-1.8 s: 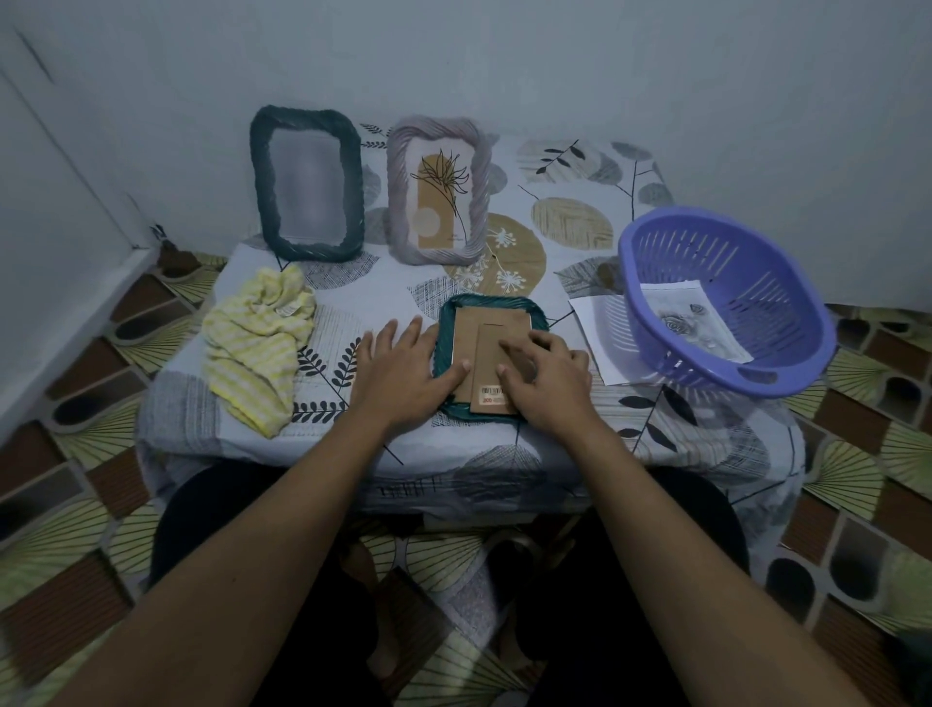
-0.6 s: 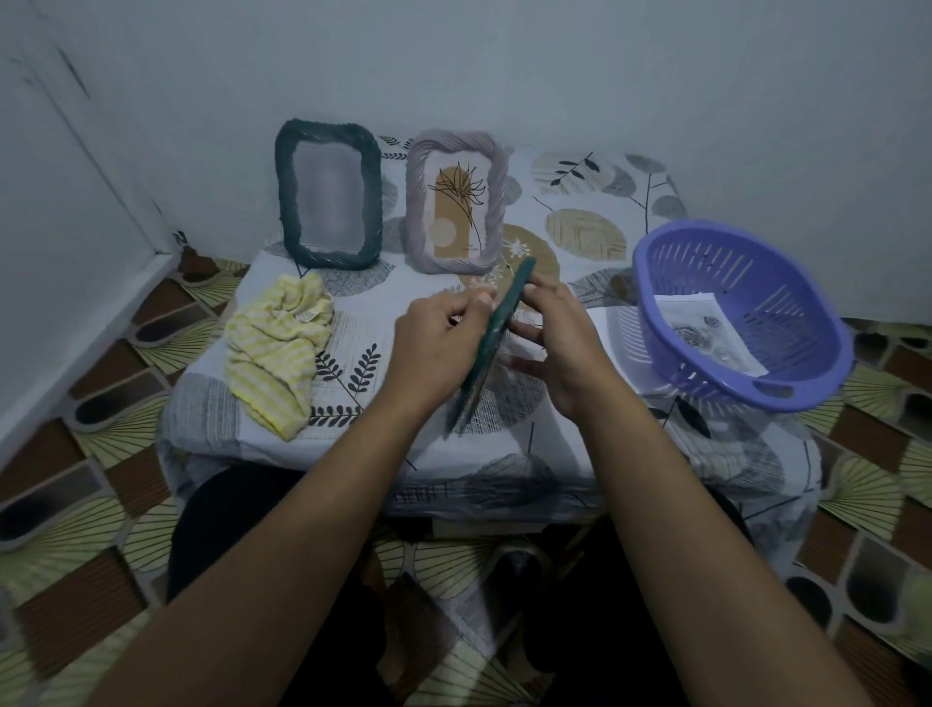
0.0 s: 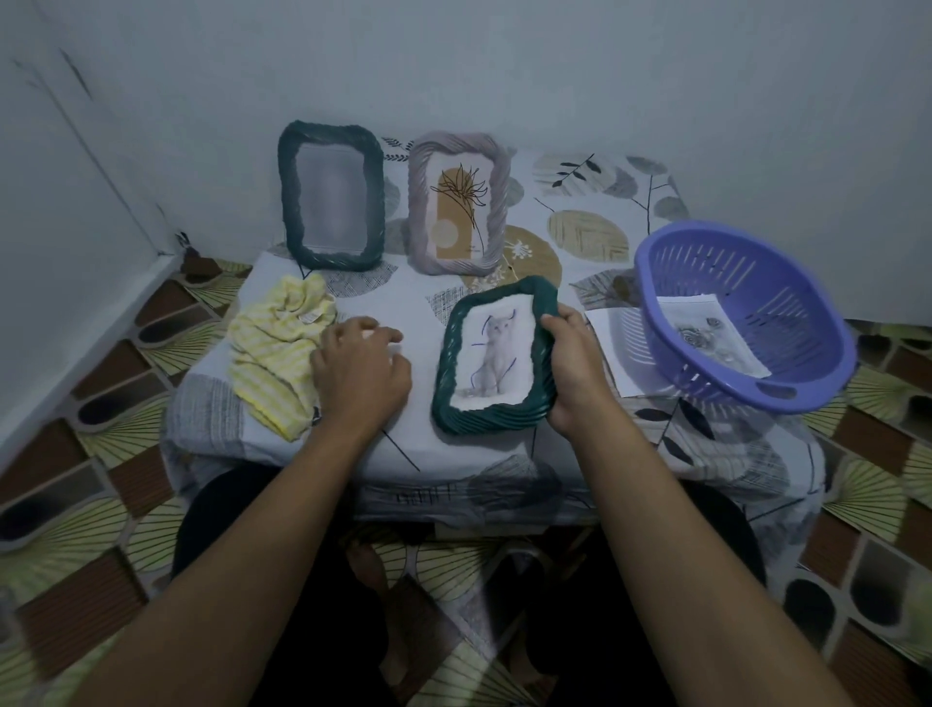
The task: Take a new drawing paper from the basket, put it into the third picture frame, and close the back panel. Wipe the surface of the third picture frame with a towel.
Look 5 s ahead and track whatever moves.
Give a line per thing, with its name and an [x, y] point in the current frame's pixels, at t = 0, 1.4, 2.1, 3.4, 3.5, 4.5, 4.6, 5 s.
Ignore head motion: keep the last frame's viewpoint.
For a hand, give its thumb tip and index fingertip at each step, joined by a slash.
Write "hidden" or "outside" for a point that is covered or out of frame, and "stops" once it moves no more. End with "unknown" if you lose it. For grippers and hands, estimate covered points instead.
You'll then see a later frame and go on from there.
green picture frame with cat drawing: [497, 356] [442, 355] [456, 365] [443, 366] [444, 360] [465, 378] [456, 357] [428, 370]
yellow striped towel: [280, 351] [394, 304] [407, 312] [391, 321] [390, 306] [393, 367] [387, 362] [414, 344]
left hand: [393, 359]/[394, 339] [444, 314]/[429, 272] [459, 326]/[450, 277] [411, 282]/[389, 243] [435, 292]/[406, 248] [376, 290]/[378, 335] [353, 290]/[358, 321] [479, 360]/[456, 297]
right hand: [542, 320]/[530, 313] [471, 314]/[435, 319] [489, 325]/[452, 333] [489, 321]/[452, 333] [486, 313]/[449, 324] [538, 306]/[481, 336] [553, 308]/[487, 320] [511, 295]/[469, 320]

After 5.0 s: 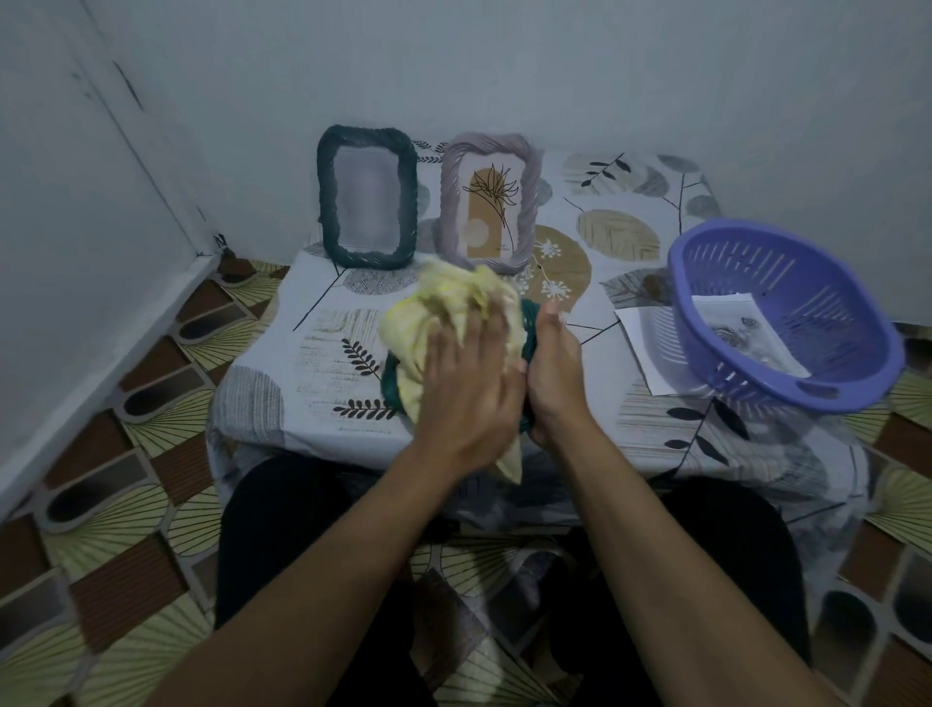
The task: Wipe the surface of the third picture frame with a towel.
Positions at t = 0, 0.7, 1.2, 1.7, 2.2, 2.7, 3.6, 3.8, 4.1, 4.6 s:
green picture frame with cat drawing: [462, 364] [464, 381] [478, 374] [490, 362] [511, 312] [507, 341] [512, 345] [533, 332] [501, 351] [525, 342]
yellow striped towel: [451, 338] [463, 352] [428, 350] [423, 352] [456, 345] [448, 324] [471, 321] [504, 348] [441, 325] [494, 350]
left hand: [513, 355]/[490, 293] [504, 320]/[516, 298] [456, 292]/[465, 299] [440, 310]/[419, 276] [490, 332]/[436, 294] [457, 311]/[448, 263] [520, 329]/[515, 280] [529, 373]/[546, 333] [476, 319]/[468, 273] [520, 381]/[525, 327]
right hand: [545, 292]/[502, 317] [536, 315]/[500, 319] [543, 300]/[510, 323] [576, 298]/[543, 321] [582, 316]/[553, 299] [568, 296]/[509, 294] [559, 299]/[500, 295] [586, 297]/[518, 297] [557, 307]/[494, 307] [583, 300]/[518, 303]

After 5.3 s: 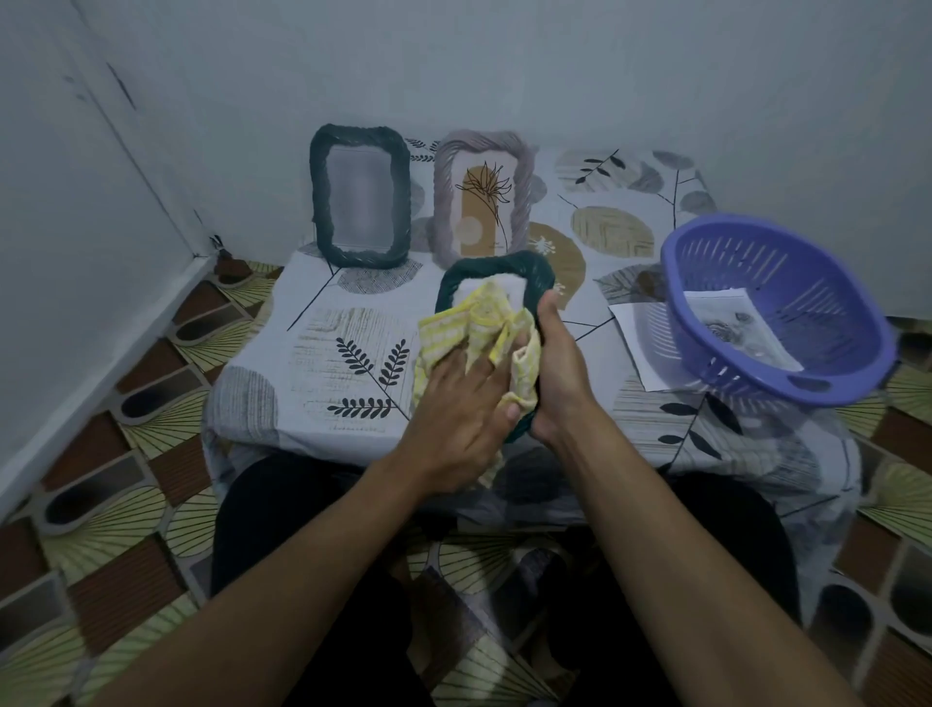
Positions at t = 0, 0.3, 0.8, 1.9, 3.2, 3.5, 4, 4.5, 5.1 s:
green picture frame with cat drawing: [492, 341] [469, 375] [501, 358] [468, 369] [513, 319] [497, 293] [527, 319] [515, 332] [521, 309]
yellow striped towel: [478, 347] [444, 324] [470, 340] [377, 335] [337, 348] stops
left hand: [514, 392]/[519, 336] [489, 308]/[478, 258] [513, 352]/[508, 306] [380, 277]/[364, 277] [474, 349]/[472, 334] [464, 328]/[451, 331] [495, 374]/[506, 348] [531, 357]/[481, 311] [522, 323]/[482, 285]
right hand: [544, 290]/[484, 307] [508, 322]/[454, 324] [551, 313]/[504, 319] [527, 316]/[489, 329] [582, 301]/[554, 299] [563, 310]/[566, 296] [554, 308]/[557, 299] [551, 314]/[540, 298] [552, 303]/[548, 282]

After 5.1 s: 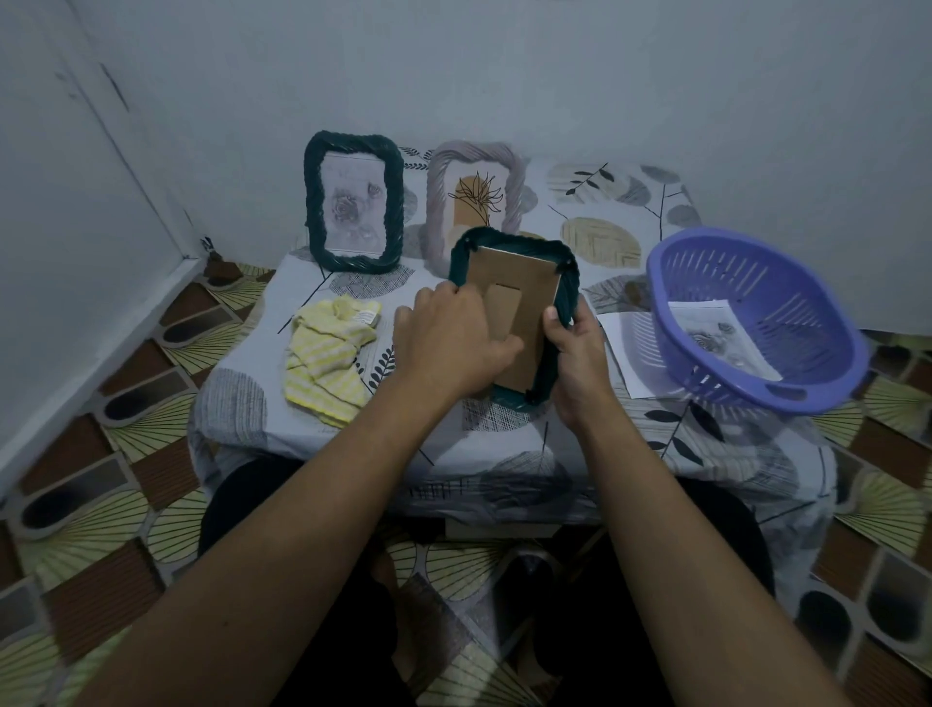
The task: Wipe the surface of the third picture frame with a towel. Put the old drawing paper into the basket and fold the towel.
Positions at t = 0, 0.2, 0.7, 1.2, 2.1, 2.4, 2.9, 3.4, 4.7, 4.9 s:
green picture frame with cat drawing: [510, 316] [511, 319] [570, 319] [555, 300] [590, 226] [608, 214] [599, 216] [598, 215] [605, 214] [605, 214]
left hand: [511, 330]/[472, 292] [512, 330]/[473, 299] [516, 321]/[522, 331] [507, 302]/[498, 302] [536, 200]/[568, 215] [550, 196]/[582, 212] [542, 202]/[571, 217] [542, 198]/[574, 213] [615, 325]/[603, 314] [638, 332]/[614, 315]
right hand: [540, 310]/[537, 290] [540, 314]/[538, 293] [531, 318]/[505, 337] [593, 287]/[581, 285] [627, 245]/[648, 214] [641, 236]/[662, 200] [628, 239]/[641, 211] [622, 241]/[642, 214] [640, 308]/[659, 291] [657, 300]/[662, 288]

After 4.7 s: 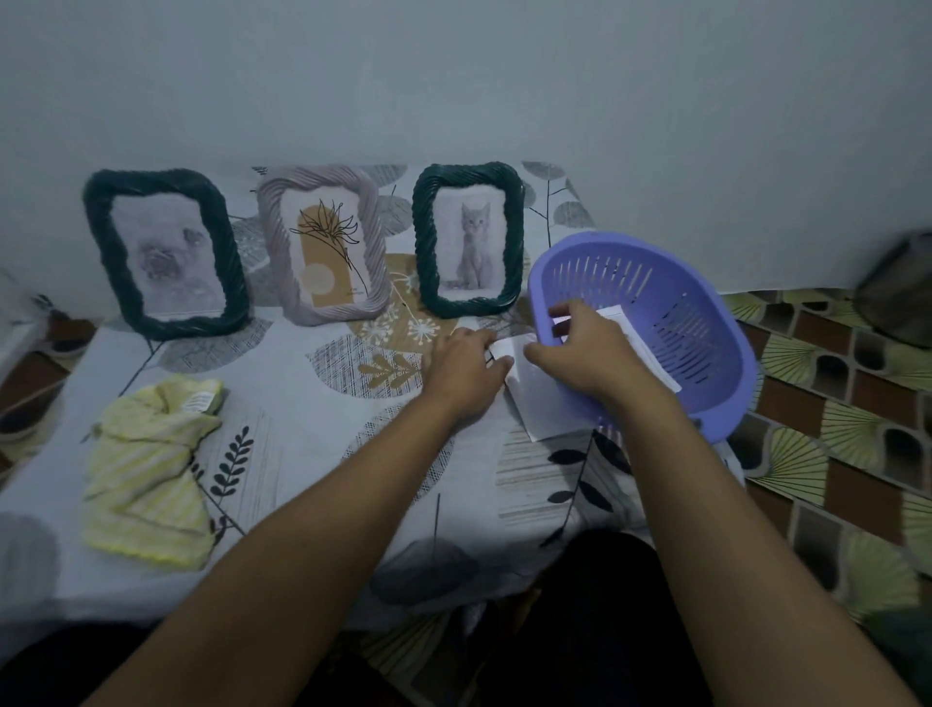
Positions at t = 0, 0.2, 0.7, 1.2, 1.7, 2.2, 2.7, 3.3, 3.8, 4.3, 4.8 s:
old drawing paper sheet: [543, 388] [550, 389] [557, 394] [553, 392] [457, 376] [404, 378] [427, 381] [442, 397] [520, 325] [638, 331] [629, 361]
left hand: [508, 355]/[496, 341] [534, 359]/[508, 340] [545, 371]/[520, 344] [526, 338]/[518, 328] [419, 334]/[416, 321] [401, 344]/[378, 321] [385, 332]/[367, 297] [408, 377]/[422, 346] [480, 293]/[497, 276] [604, 302]/[625, 298] [603, 274]/[585, 293]
right hand: [524, 342]/[545, 315] [539, 332]/[545, 315] [550, 323]/[551, 309] [544, 327]/[547, 310] [529, 342]/[544, 323] [395, 450]/[423, 354] [443, 383]/[437, 366] [467, 384]/[460, 351] [540, 302]/[562, 272] [651, 302]/[640, 280] [633, 320]/[631, 317]

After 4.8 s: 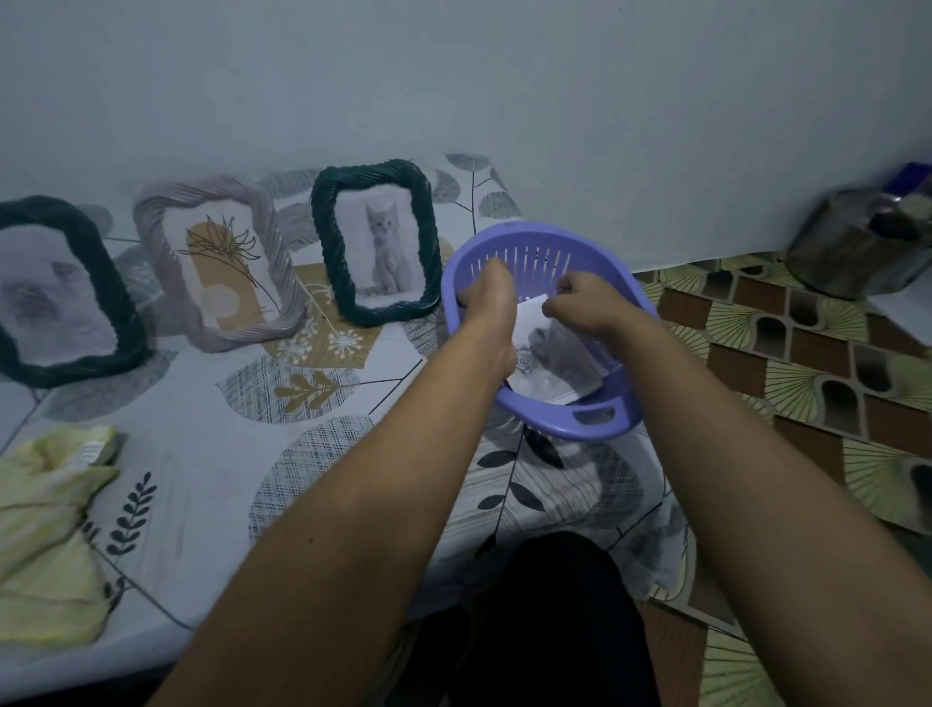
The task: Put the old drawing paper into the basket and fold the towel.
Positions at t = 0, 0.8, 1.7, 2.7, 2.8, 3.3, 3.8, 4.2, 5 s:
yellow striped towel: [52, 532] [52, 532] [52, 532] [52, 532] [52, 532] [96, 498] [165, 461] [198, 470] [223, 447]
old drawing paper sheet: [550, 353] [549, 357] [537, 354] [516, 368] stops
left hand: [511, 267]/[504, 287] [524, 279]/[532, 284] [511, 313]/[517, 310] [227, 470]/[230, 450] [156, 489]/[163, 464] [39, 482]/[61, 472] [92, 432]/[121, 450] [108, 425]/[129, 395] [94, 400]/[77, 452]
right hand: [553, 310]/[551, 307] [555, 351]/[555, 311] [553, 403]/[554, 334] [246, 448]/[237, 425] [207, 482]/[193, 461] [102, 523]/[145, 450] [157, 525]/[173, 465] [159, 392]/[182, 402] [259, 313]/[247, 345]

